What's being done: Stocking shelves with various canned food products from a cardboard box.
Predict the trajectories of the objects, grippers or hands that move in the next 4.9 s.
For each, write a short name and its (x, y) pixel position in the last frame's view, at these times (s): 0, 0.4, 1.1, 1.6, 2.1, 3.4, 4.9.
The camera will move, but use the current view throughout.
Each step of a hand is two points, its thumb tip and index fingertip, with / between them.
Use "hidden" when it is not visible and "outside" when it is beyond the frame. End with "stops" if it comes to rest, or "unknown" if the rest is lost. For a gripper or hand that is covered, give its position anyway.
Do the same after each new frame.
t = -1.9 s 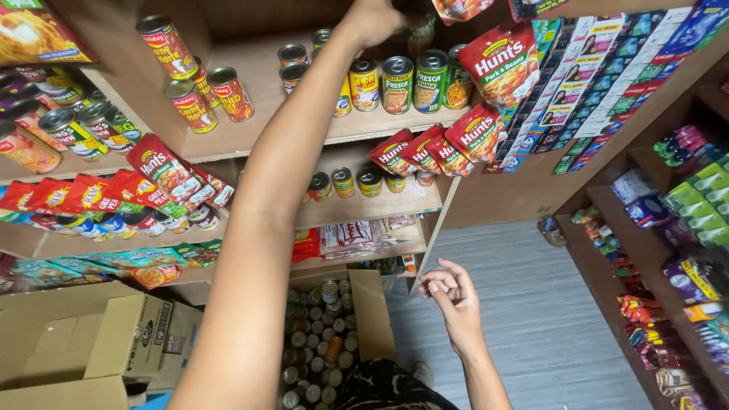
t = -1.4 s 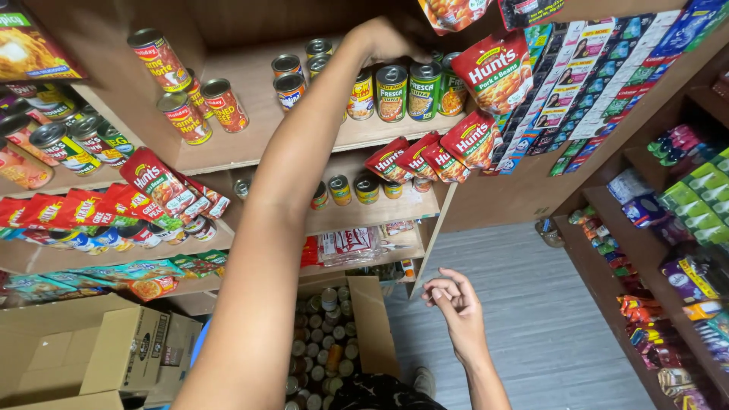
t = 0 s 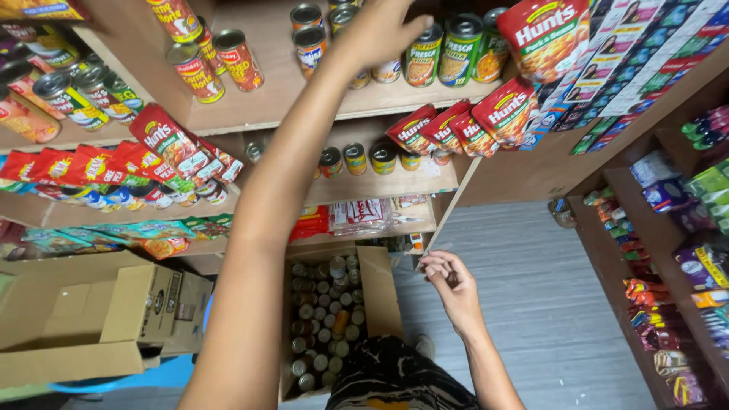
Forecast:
red and yellow Carne Norte can: hidden hidden hidden hidden (284, 363) (320, 316) hidden
left hand: (428, 22)/outside (339, 255)/(338, 231) (274, 368)/(270, 364) (292, 378)/(289, 355) (290, 375)/(293, 362) (305, 326)/(293, 312) unknown
right hand: (430, 269)/(428, 253) (373, 296)/(368, 276) (337, 338)/(335, 323) (335, 353)/(331, 338) (338, 366)/(335, 352) (335, 323)/(329, 307) (338, 319)/(341, 286)

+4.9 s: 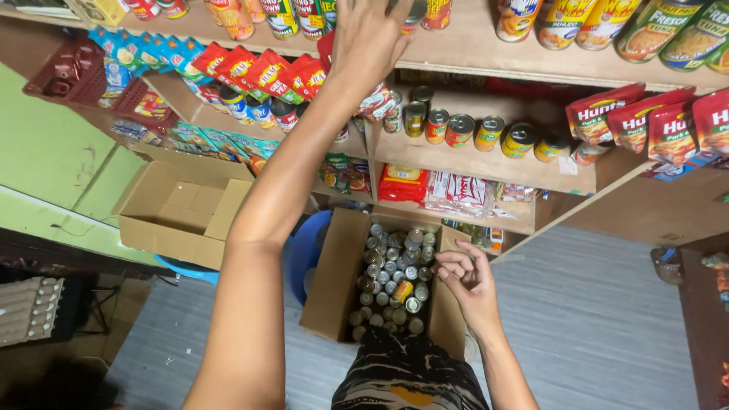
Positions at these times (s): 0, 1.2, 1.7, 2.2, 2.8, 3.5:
right hand: (443, 272)/(456, 243) (451, 268)/(457, 241) (456, 271)/(457, 250) (462, 267)/(460, 246) (457, 266)/(454, 245) (448, 268)/(444, 248)

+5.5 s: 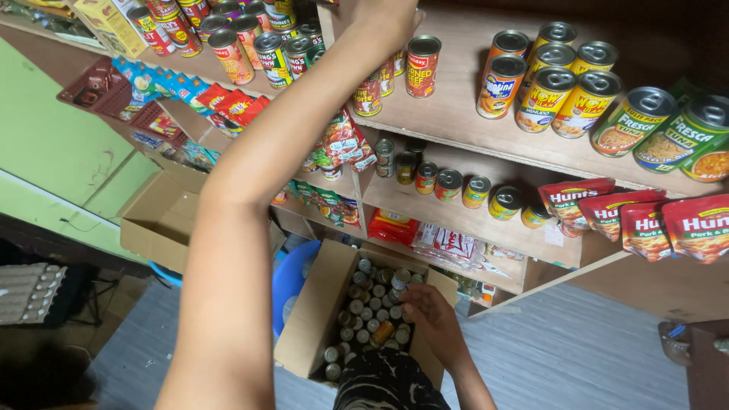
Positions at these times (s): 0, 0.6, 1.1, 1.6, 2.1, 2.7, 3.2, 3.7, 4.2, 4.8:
red and yellow Carne Norte can: hidden (387, 20) (406, 22) (407, 28) (405, 27) (395, 33) (410, 4) stops
red Holiday corned beef can: (423, 67) (423, 67) (423, 67) (423, 67) (423, 67) (423, 67) (423, 67) (410, 92) (392, 102) hidden
right hand: (408, 308)/(408, 289) (416, 305)/(416, 286) (411, 307)/(411, 288) (409, 307)/(410, 288) (409, 310)/(410, 291) (410, 311)/(411, 291) (409, 309)/(410, 288) (405, 313)/(404, 295) (394, 322)/(393, 301) (391, 341)/(389, 323)

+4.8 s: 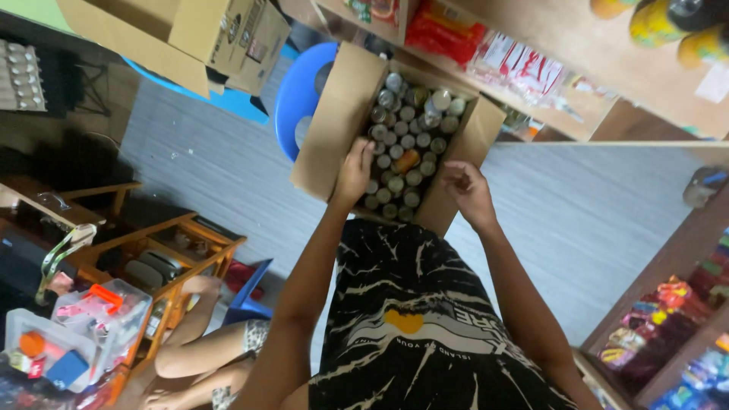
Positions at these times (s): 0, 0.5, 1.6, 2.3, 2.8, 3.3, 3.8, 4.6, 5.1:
red and yellow Carne Norte can: hidden (390, 163) (427, 160) (475, 156) outside hidden outside hidden hidden
left hand: (373, 148)/(373, 150) (401, 183)/(394, 162) (421, 163)/(417, 144) (482, 150)/(492, 116) outside outside outside outside outside
right hand: (448, 184)/(448, 164) (435, 195)/(438, 182) (457, 199)/(460, 188) (466, 172)/(491, 126) outside unknown

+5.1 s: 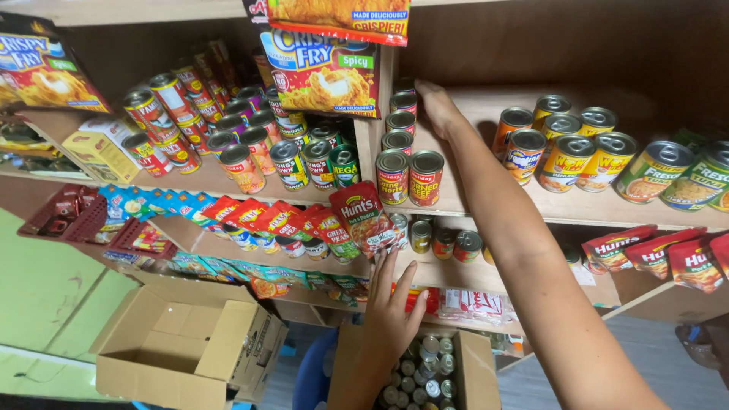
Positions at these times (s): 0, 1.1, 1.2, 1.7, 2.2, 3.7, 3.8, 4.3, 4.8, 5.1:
yellow Argentina can: hidden hidden hidden hidden outside (415, 404) (418, 402) (426, 389) (451, 386) (472, 384)
left hand: (424, 291)/(414, 263) (404, 338)/(400, 314) (395, 347)/(391, 340) outside/(364, 403) outside (399, 390)/(405, 380) (401, 385)/(408, 372) (426, 394)/(421, 362) (458, 402)/(448, 357) (478, 401)/(465, 353)
right hand: (417, 78)/(410, 81) (452, 301)/(451, 292) (441, 344)/(440, 332) outside outside (438, 402)/(423, 393) (439, 400)/(424, 394) outside/(426, 390) outside/(459, 377) (459, 405)/(480, 367)

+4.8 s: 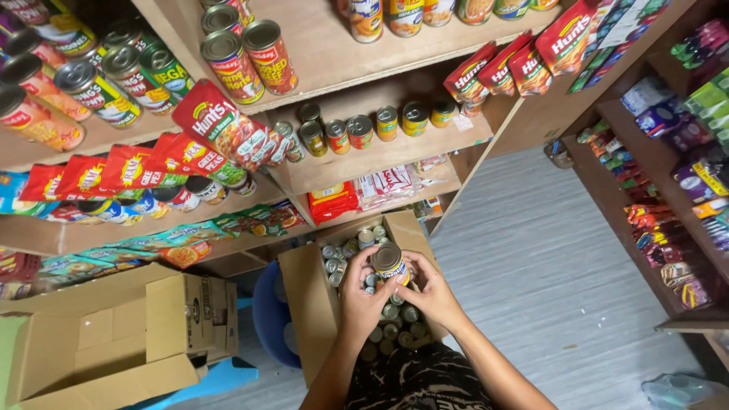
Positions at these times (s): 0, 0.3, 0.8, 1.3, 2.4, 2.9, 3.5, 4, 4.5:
yellow Argentina can: (391, 266) (405, 257) (396, 250) (342, 263) (437, 186) (437, 185) (429, 186) (416, 187) (393, 152)
orange Argentina can: (364, 19) (364, 19) (364, 19) (364, 19) (364, 19) (364, 19) (342, 18) (327, 17) (301, 57)
left hand: (399, 277)/(378, 247) (413, 268)/(390, 237) (405, 259)/(375, 232) (344, 261)/(317, 246) (352, 5)/outside outside (361, 2)/outside (351, 33)/outside (317, 74)/(279, 27)
right hand: (394, 290)/(396, 255) (402, 278)/(409, 239) (401, 267)/(395, 235) (362, 290)/(338, 228) (433, 218)/(457, 160) (433, 218)/(457, 158) (425, 220)/(448, 160) (415, 219)/(433, 160) (393, 186)/(411, 124)

